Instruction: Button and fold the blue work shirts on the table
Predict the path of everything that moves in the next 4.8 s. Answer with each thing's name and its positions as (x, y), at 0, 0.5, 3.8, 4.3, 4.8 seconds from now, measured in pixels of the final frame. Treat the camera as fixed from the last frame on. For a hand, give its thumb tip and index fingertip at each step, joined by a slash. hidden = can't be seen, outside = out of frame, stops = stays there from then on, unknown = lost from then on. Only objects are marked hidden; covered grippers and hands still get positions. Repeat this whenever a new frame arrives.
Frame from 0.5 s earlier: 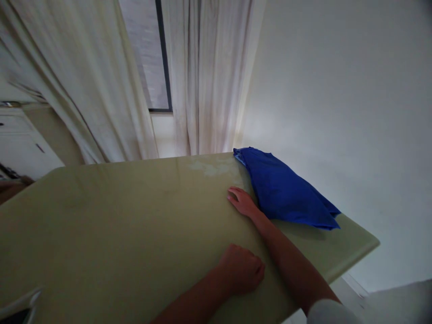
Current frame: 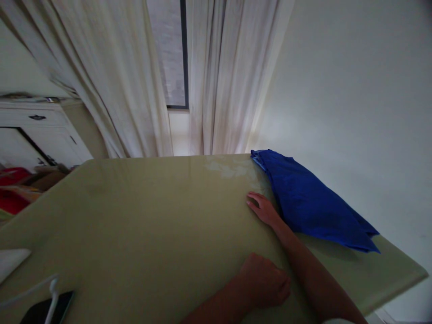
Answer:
royal blue work shirt: hidden hidden hidden (322, 191) (295, 165)
left hand: (290, 288)/(278, 287) (288, 284)/(275, 286) (201, 219)/(199, 209) (201, 220)/(198, 203) (199, 221)/(194, 207)

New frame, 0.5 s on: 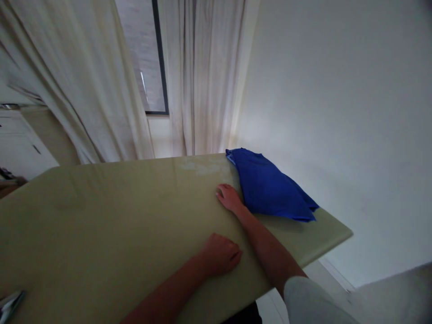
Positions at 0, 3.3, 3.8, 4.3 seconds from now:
royal blue work shirt: hidden hidden (268, 174) (225, 147)
left hand: (239, 254)/(231, 258) (169, 211)/(168, 203) (168, 211)/(166, 196) (166, 213)/(163, 201)

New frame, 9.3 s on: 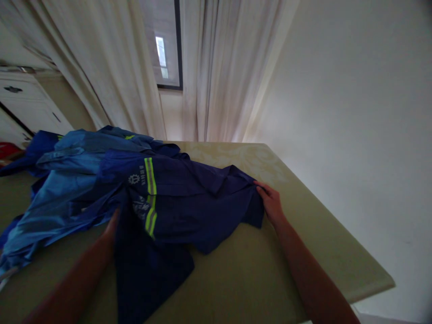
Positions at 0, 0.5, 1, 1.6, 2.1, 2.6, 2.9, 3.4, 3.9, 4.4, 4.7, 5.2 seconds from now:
navy work shirt with reflective stripe: (182, 205) (249, 246) hidden outside outside outside outside outside outside outside outside outside
right hand: (257, 186)/(255, 183) (299, 234)/(299, 221) outside/(195, 304) outside/(245, 283) (208, 322)/(209, 300) (199, 269)/(200, 267) (200, 264)/(204, 265) (204, 268)/(207, 272) (188, 258)/(192, 251) (195, 252)/(193, 251) (196, 247)/(200, 246) (194, 241)/(194, 233)

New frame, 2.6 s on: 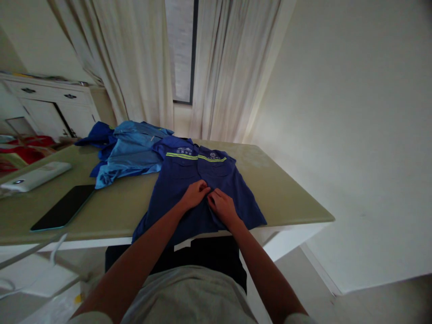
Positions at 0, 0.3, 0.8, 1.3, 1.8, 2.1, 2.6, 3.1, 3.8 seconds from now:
navy work shirt with reflective stripe: (199, 186) (200, 189) (199, 191) (198, 195) (201, 193) (200, 195) (199, 199) stops
left hand: (209, 189)/(207, 191) (211, 188)/(206, 190) (205, 205)/(209, 204) (191, 192)/(196, 192) (205, 182)/(205, 181) (207, 180)/(205, 181) (200, 193)/(201, 186) (203, 179)/(204, 178) (201, 177)/(202, 176)
right hand: (209, 198)/(208, 201) (210, 195)/(211, 199) (212, 197)/(214, 201) (201, 196)/(203, 193) (206, 191)/(204, 192) (206, 191)/(208, 191) (205, 187)/(205, 183) (204, 184)/(204, 186) (203, 182)/(203, 184)

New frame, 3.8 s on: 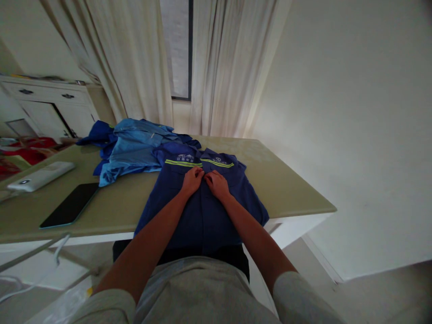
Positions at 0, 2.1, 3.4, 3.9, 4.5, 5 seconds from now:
navy work shirt with reflective stripe: (202, 195) (194, 195) (198, 194) (198, 195) (197, 198) (193, 205)
left hand: (203, 172)/(203, 171) (147, 143)/(138, 145) (227, 185)/(223, 175) unknown
right hand: (205, 177)/(205, 179) (205, 180)/(204, 178) (244, 154)/(243, 156) (252, 164)/(253, 160) (219, 173)/(220, 164) (220, 185)/(222, 176)

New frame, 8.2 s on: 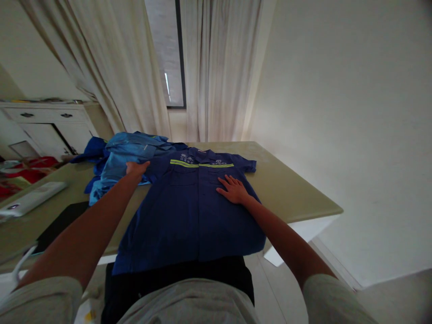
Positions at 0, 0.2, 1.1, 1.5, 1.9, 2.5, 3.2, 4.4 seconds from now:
right hand: (216, 188)/(219, 178) (216, 189)/(219, 178) (217, 189)/(219, 179) (217, 187)/(219, 177) (207, 176)/(211, 179) (197, 218)/(201, 192) (212, 237)/(202, 226) (204, 254)/(198, 228)

